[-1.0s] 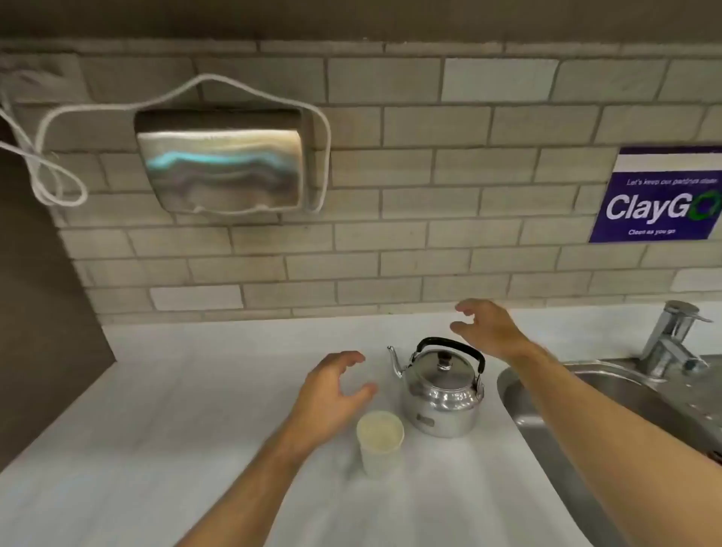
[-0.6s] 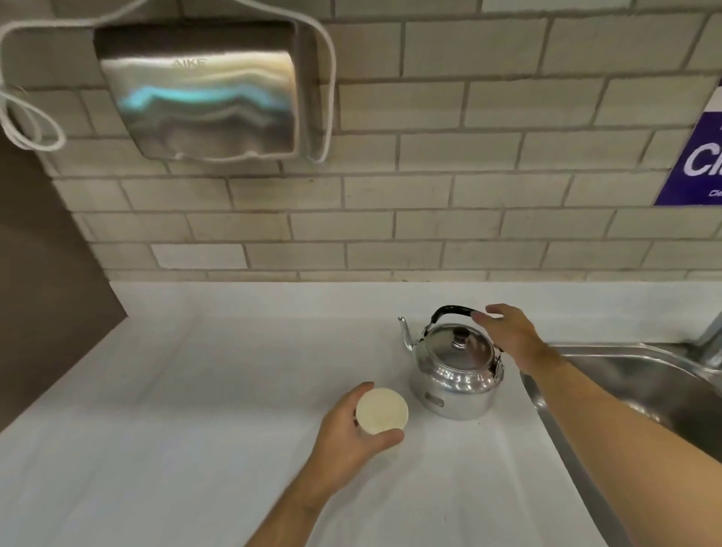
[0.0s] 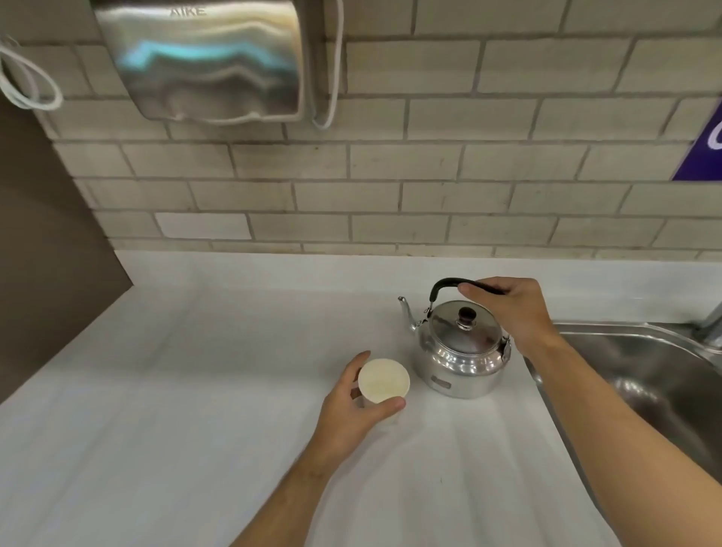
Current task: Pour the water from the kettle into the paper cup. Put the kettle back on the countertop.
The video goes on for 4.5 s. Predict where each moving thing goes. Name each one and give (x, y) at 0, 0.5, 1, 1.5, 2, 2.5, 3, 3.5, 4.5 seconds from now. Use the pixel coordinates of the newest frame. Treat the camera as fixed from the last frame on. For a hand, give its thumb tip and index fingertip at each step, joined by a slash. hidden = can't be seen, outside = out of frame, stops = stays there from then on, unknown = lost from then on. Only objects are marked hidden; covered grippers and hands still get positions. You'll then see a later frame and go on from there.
silver kettle with black handle: (463, 353) (491, 398) (501, 399) (506, 392) (505, 388) (504, 386) (504, 386) (491, 399) (458, 357)
left hand: (404, 404)/(374, 353) (403, 407)/(378, 362) (403, 406)/(379, 361) (404, 405)/(379, 359) (403, 406)/(378, 360) (404, 407)/(379, 360) (405, 407)/(378, 358) (404, 405)/(379, 364) (379, 427)/(373, 374)
right hand: (458, 288)/(464, 288) (468, 327)/(470, 310) (459, 329)/(458, 311) (451, 327)/(448, 311) (448, 326)/(444, 310) (446, 325)/(444, 310) (445, 325)/(444, 310) (472, 324)/(473, 308) (461, 285)/(466, 278)

